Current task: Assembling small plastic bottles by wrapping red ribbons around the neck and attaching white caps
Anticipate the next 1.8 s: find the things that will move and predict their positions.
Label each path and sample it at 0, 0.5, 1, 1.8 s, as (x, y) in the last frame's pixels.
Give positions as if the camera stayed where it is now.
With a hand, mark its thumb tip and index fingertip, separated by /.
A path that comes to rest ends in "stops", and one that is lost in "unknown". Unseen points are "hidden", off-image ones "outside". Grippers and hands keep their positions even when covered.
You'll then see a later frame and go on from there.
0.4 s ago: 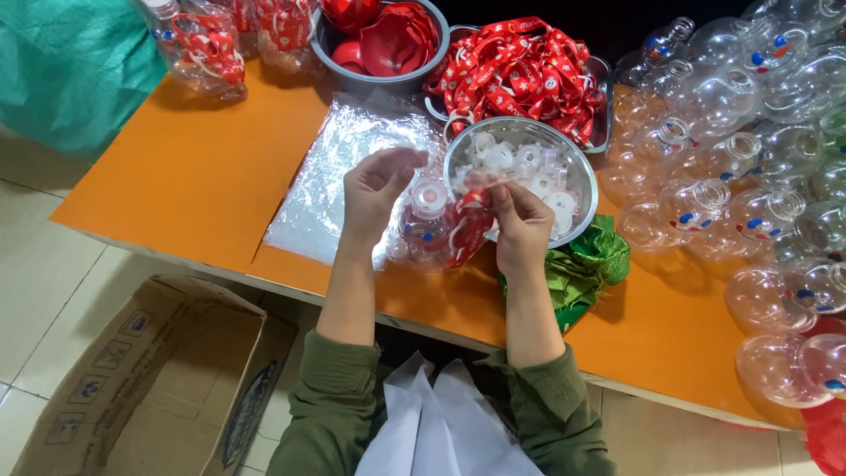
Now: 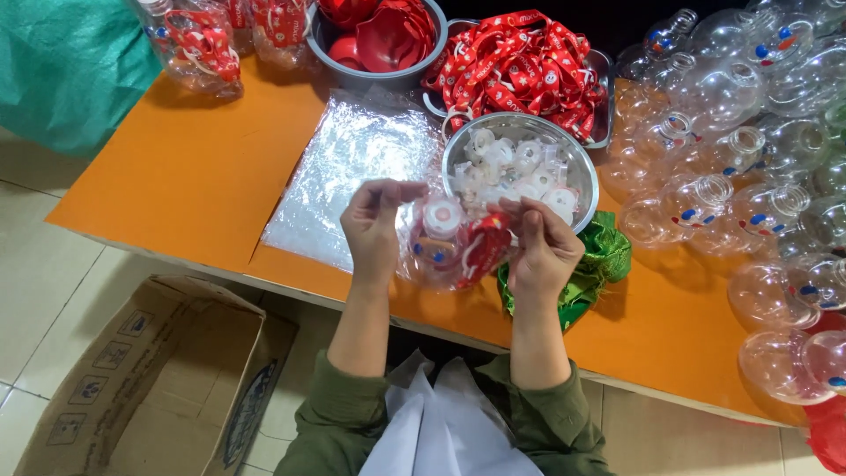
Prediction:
clear bottle with white cap and red ribbon in a plastic bag: (452, 243) (468, 271) stops
left hand: (392, 186)/(408, 195) (434, 225)/(443, 217) (442, 231)/(444, 223) (432, 221)/(439, 214)
right hand: (529, 213)/(525, 200) (533, 246)/(523, 253) (541, 246)/(527, 247) (545, 246)/(530, 254)

